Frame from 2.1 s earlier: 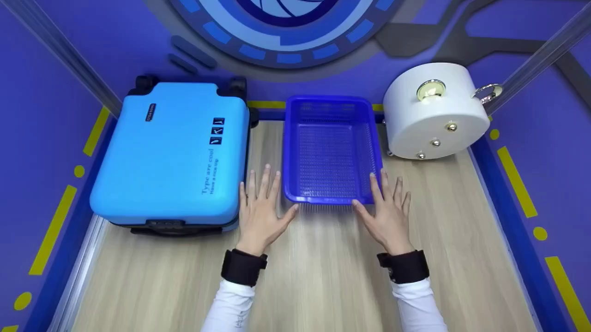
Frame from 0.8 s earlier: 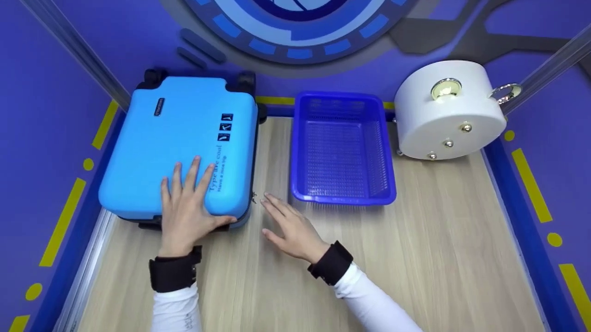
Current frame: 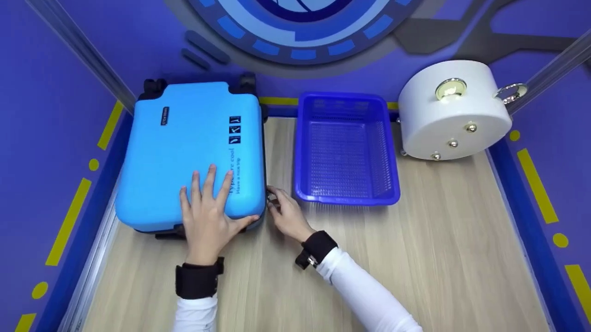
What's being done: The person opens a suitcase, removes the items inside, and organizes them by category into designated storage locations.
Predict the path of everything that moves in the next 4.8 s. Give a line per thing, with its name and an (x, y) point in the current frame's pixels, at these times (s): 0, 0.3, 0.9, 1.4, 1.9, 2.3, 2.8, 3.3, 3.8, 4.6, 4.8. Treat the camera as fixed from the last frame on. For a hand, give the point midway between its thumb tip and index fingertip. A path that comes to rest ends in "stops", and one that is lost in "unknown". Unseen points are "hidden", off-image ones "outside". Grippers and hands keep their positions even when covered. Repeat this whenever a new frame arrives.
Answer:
light blue hard-shell suitcase: (193, 156) (200, 162) (203, 165) (206, 169) (207, 166) (207, 165) (202, 171) (204, 171) (206, 168) stops
left hand: (249, 200) (260, 199) (268, 197) (273, 197) (215, 215) (208, 217) (218, 223) (225, 222) (232, 213) (228, 219) (224, 224)
right hand: (272, 198) (280, 195) (290, 203) (296, 218) (295, 218) (294, 217) (298, 209) (297, 214) (287, 219) (282, 220) (282, 219)

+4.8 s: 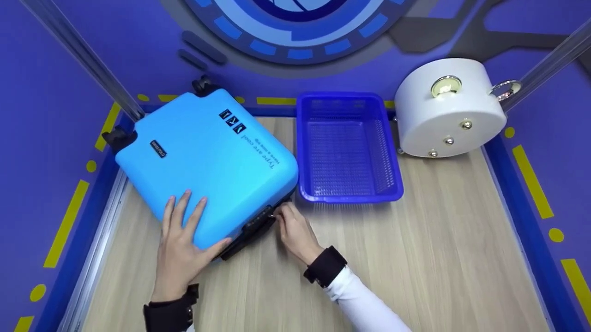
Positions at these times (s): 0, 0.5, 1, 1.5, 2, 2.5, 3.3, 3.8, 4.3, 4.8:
left hand: (222, 223) (228, 216) (239, 210) (248, 205) (214, 182) (198, 174) (195, 195) (239, 223) (250, 220) (258, 214)
right hand: (280, 218) (283, 209) (285, 209) (282, 217) (282, 218) (283, 216) (286, 205) (288, 211) (288, 212) (292, 218)

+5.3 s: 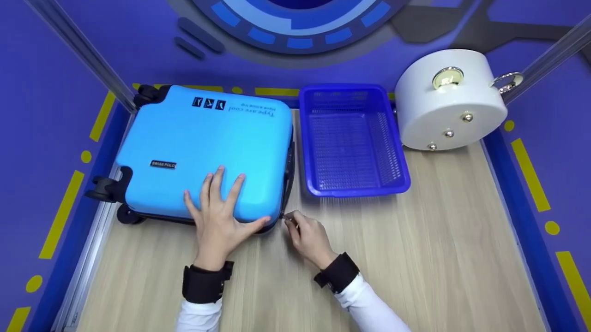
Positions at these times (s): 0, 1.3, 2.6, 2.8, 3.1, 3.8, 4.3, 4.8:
left hand: (261, 201) (268, 195) (279, 182) (278, 182) unknown
right hand: (290, 223) (292, 232) (289, 228) (280, 230) (275, 230) (291, 212) (278, 188) (262, 191)

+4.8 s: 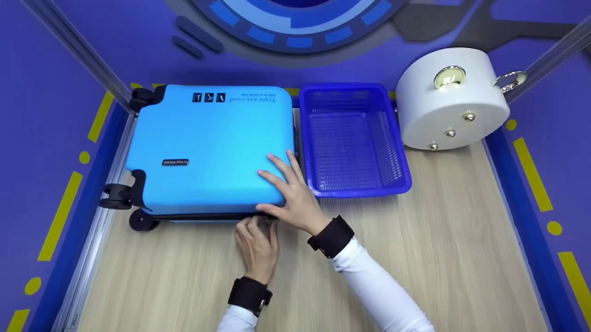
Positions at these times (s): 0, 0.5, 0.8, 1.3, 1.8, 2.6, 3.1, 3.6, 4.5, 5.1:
left hand: (270, 223) (265, 225) (265, 226) (259, 232) (237, 232) (194, 232) (193, 234) (220, 236) (245, 231) (238, 234)
right hand: (262, 193) (260, 195) (260, 195) (262, 195) (265, 194) (266, 193) (268, 187) (282, 165) (244, 182) (236, 188)

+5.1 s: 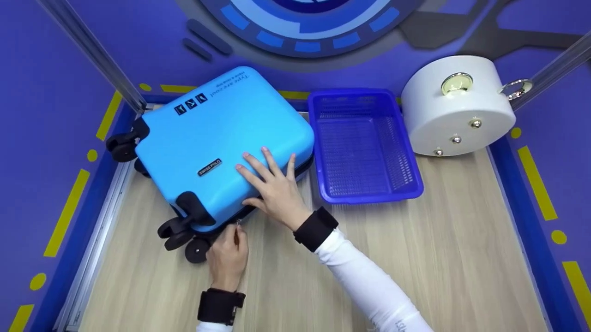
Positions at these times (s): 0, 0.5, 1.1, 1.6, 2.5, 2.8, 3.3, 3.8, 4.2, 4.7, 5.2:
left hand: (243, 235) (222, 247) (209, 247) (199, 244) (199, 245) (216, 250) (240, 257) (219, 249) (208, 239) (224, 235) (251, 234)

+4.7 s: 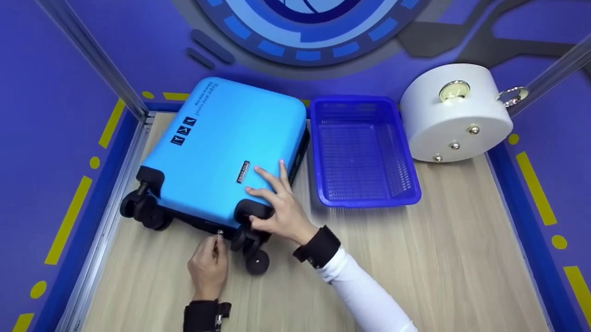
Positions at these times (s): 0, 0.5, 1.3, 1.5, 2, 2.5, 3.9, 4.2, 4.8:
left hand: (226, 242) (253, 241) (231, 241) (229, 241) (199, 238) (175, 237) (175, 244) (173, 224) (167, 206)
right hand: (252, 208) (275, 196) (270, 194) (270, 193) (270, 194) (270, 196) (286, 190) (286, 189) (281, 200)

